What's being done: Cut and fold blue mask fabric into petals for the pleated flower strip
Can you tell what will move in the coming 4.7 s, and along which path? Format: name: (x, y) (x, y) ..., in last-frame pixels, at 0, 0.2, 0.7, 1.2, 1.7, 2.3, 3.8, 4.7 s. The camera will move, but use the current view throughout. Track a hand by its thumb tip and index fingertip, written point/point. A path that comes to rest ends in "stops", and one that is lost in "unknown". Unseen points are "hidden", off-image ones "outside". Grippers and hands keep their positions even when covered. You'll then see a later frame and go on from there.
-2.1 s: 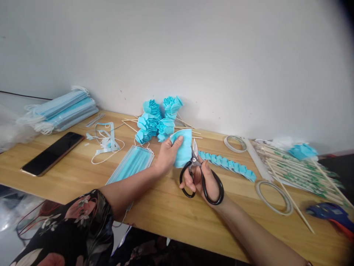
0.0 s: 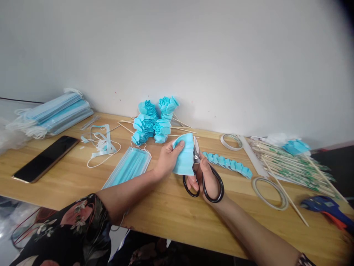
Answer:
blue mask fabric piece: (184, 154) (185, 154) (181, 153) (178, 152) (182, 155) (182, 156) (170, 133) (167, 152)
black-handled scissors: (200, 171) (200, 170) (199, 169) (195, 169) (198, 168) (198, 169) (218, 166) (276, 226)
left hand: (187, 141)/(185, 148) (187, 141)/(185, 148) (184, 139)/(183, 144) (182, 136)/(180, 143) (187, 141)/(184, 148) (188, 143)/(183, 147) (171, 119)/(168, 121) (175, 141)/(171, 139)
right hand: (205, 157)/(187, 156) (204, 157)/(186, 154) (198, 158)/(183, 148) (202, 161)/(180, 151) (204, 159)/(185, 151) (208, 160)/(186, 149) (232, 164)/(199, 140) (265, 197)/(267, 201)

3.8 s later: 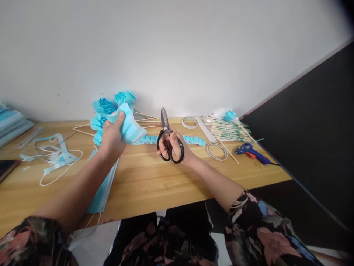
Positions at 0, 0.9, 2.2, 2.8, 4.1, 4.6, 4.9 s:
blue mask fabric piece: (128, 125) (131, 142) (138, 172) (131, 198) (113, 193) (112, 178) (122, 164)
black-handled scissors: (168, 139) (221, 170) stops
pleated blue petal strip: (176, 140) (176, 140) (169, 139) (162, 140) (162, 139) (162, 139) (179, 136)
left hand: (125, 111)/(124, 114) (133, 130)/(132, 130) (146, 162)/(143, 167) (137, 185)/(139, 190) (121, 175)/(124, 181) (112, 166)/(117, 172) (127, 151)/(132, 155)
right hand: (173, 133)/(154, 124) (213, 154)/(215, 157) (201, 151)/(195, 140) (181, 144)/(174, 138) (137, 140)/(128, 145) (135, 137)/(125, 137) (124, 147)/(119, 145)

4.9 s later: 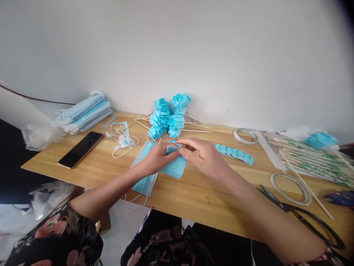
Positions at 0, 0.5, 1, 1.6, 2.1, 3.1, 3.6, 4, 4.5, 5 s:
blue mask fabric piece: (175, 163) (192, 147) (200, 149) (198, 147) stops
left hand: (182, 151)/(182, 156) (196, 140)/(191, 143) (192, 146)/(186, 150) (188, 138)/(183, 144) (190, 141)/(186, 146) (190, 142)/(186, 147) (189, 143)/(185, 145) (190, 141)/(189, 146) (190, 140)/(189, 146) (189, 139)/(191, 144)
right hand: (182, 148)/(176, 144) (205, 143)/(199, 138) (213, 139)/(223, 153) (214, 141)/(221, 155) (218, 138)/(224, 152) (213, 140)/(217, 151) (217, 139)/(218, 148) (218, 140)/(219, 150) (219, 139)/(219, 149) (213, 141)/(212, 141)

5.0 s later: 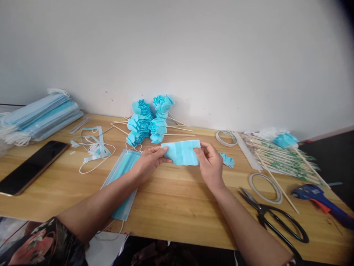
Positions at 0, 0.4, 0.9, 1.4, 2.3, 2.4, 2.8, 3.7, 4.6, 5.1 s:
left hand: (170, 147)/(173, 152) (170, 149)/(168, 154) (169, 148)/(166, 153) (170, 148)/(165, 153) (170, 148)/(172, 149) (170, 148)/(172, 150) (173, 152)/(176, 154) (173, 153)/(173, 154) (173, 151)/(172, 156) (171, 149)/(170, 149)
right hand: (195, 148)/(195, 148) (197, 148)/(198, 154) (196, 148)/(198, 156) (195, 148)/(197, 155) (197, 146)/(194, 145) (198, 146)/(194, 149) (199, 145)/(202, 157) (200, 146)/(201, 157) stops

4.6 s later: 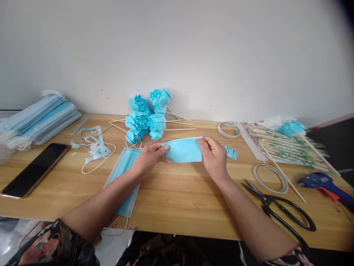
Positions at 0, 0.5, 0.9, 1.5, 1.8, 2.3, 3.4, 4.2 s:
blue mask fabric piece: (184, 150) (182, 148) (171, 148) (179, 161) (177, 151) (176, 147) (177, 147) (182, 146)
left hand: (173, 146)/(172, 152) (171, 144)/(170, 145) (172, 147)/(171, 147) (174, 157)/(170, 162) (165, 145)/(162, 149) (168, 142)/(164, 146) (167, 143)/(166, 149) (170, 144)/(171, 148)
right hand: (200, 140)/(199, 148) (198, 140)/(200, 150) (191, 143)/(189, 138) (184, 159)/(173, 145) (193, 150)/(187, 136) (193, 145)/(194, 149) (192, 144)/(189, 142) (200, 139)/(203, 152)

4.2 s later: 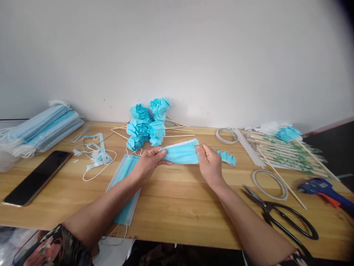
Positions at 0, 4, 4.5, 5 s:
blue mask fabric piece: (181, 152) (169, 189) (170, 189) (171, 184)
black-handled scissors: (278, 214) (259, 186) (266, 188) (266, 188)
right hand: (197, 146)/(201, 158) (265, 191)/(263, 184) (183, 173)/(183, 170) (175, 169)/(174, 167)

